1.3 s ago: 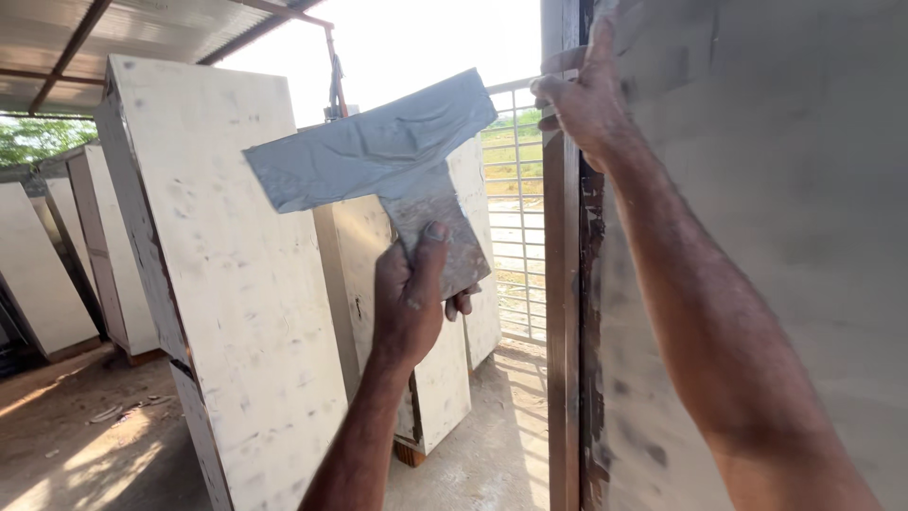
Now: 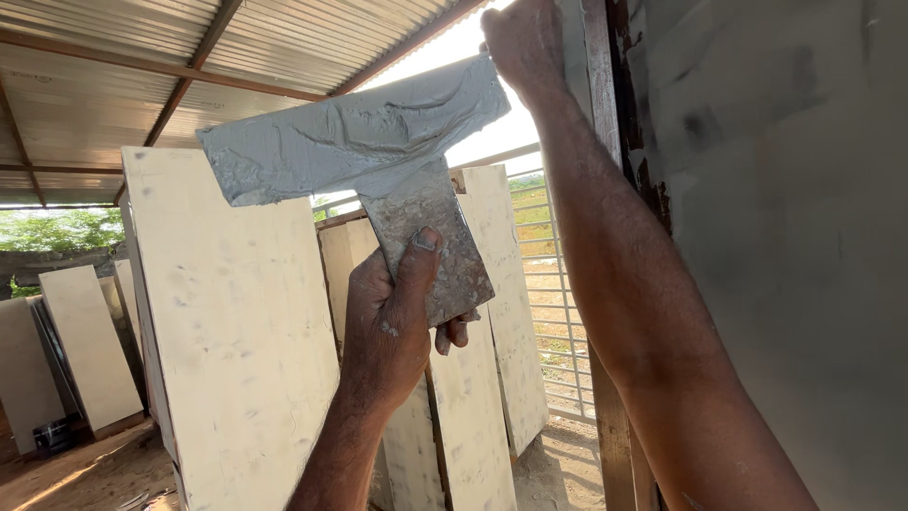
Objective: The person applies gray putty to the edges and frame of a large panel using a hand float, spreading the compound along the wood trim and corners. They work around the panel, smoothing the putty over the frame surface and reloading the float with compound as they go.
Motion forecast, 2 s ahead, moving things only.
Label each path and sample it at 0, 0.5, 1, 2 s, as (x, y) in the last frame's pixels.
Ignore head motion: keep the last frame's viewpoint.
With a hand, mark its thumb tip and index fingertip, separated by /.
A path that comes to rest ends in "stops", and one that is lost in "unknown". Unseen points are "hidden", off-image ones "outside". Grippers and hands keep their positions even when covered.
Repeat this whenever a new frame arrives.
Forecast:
right hand: (494, 16)/(496, 30) (493, 11)/(506, 14) (494, 26)/(513, 10) unknown

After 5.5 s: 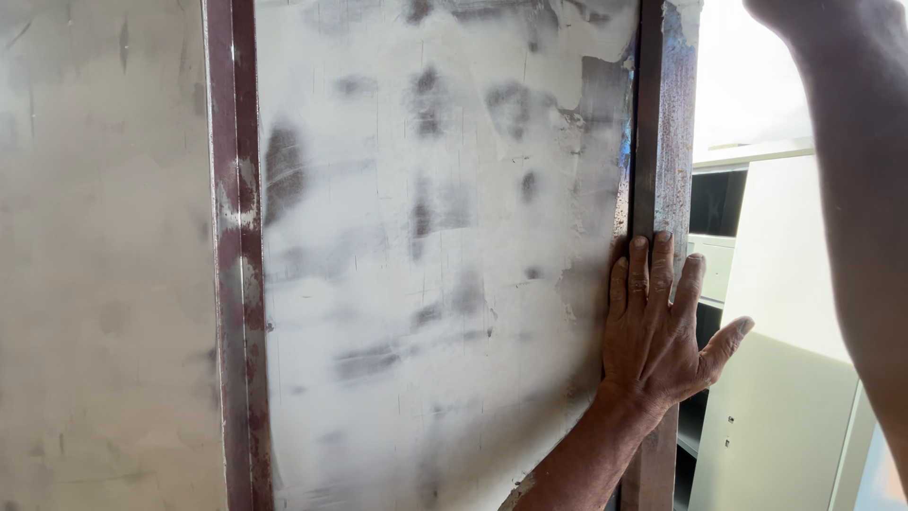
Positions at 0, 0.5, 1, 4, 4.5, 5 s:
left hand: (744, 328)/(689, 260) (732, 329)/(682, 261) (734, 338)/(687, 260) (748, 390)/(705, 306) outside/(700, 467) outside/(543, 490)

